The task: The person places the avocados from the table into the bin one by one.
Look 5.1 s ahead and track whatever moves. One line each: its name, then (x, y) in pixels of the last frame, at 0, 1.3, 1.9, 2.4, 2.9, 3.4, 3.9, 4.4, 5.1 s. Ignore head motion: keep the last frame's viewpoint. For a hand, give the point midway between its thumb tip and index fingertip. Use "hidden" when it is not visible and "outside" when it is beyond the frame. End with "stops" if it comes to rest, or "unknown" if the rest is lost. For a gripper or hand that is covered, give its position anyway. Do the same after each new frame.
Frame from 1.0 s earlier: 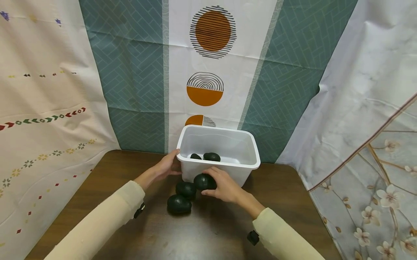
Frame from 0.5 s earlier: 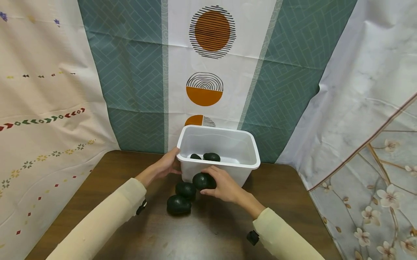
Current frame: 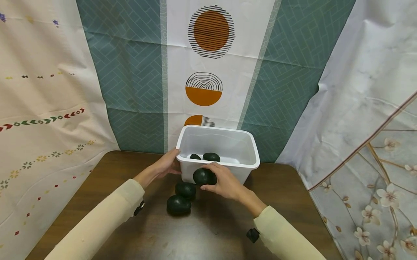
dark green avocado: (205, 177) (209, 165) (214, 159) (220, 155) (223, 152) (228, 146) (234, 142) (237, 140) (237, 142)
right hand: (199, 178) (204, 166) (209, 160) (214, 156) (218, 152) (226, 146) (233, 140) (238, 138) (239, 139)

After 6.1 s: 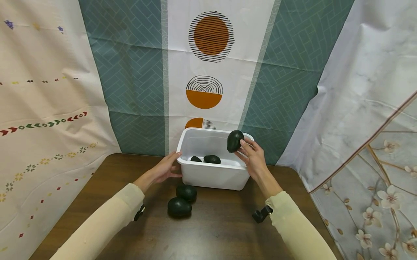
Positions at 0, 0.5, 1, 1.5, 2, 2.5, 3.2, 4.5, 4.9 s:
dark green avocado: (235, 141) (216, 158) stops
right hand: (240, 140) (236, 142) (226, 147) (213, 154) (199, 168) (188, 181) (179, 194) (168, 208) (169, 207)

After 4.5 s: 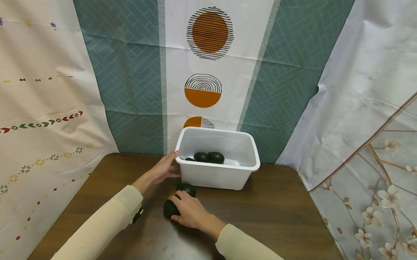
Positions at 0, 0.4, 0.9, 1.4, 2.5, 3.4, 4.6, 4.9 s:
dark green avocado: (175, 209) (175, 207) (175, 207) (175, 207) (174, 207) (174, 208) (179, 202) (182, 199)
right hand: (167, 209) (168, 208) (169, 208) (168, 209) (168, 210) (169, 209) (173, 203) (177, 200)

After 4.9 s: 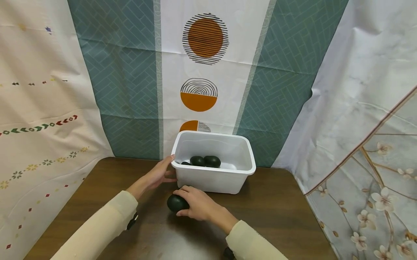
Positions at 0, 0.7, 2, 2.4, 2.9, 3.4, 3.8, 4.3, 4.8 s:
dark green avocado: (178, 204) (182, 196) (189, 179) (189, 177) (189, 172) (192, 165) (196, 160) (200, 159) (203, 152)
right hand: (172, 204) (176, 196) (183, 180) (184, 177) (184, 172) (187, 165) (192, 161) (196, 159) (200, 152)

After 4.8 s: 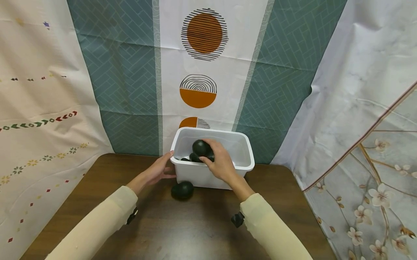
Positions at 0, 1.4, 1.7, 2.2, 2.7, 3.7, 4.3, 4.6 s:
dark green avocado: (202, 149) (216, 137) (218, 139) (219, 141) (222, 141) (221, 143) (221, 143) (212, 145)
right hand: (199, 149) (217, 134) (219, 136) (220, 138) stops

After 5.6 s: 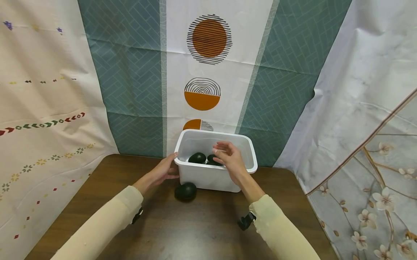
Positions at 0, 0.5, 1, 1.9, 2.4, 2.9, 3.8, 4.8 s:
right hand: (214, 147) (207, 151) (203, 156) (194, 167) (189, 176) (185, 184) (181, 194) (181, 198)

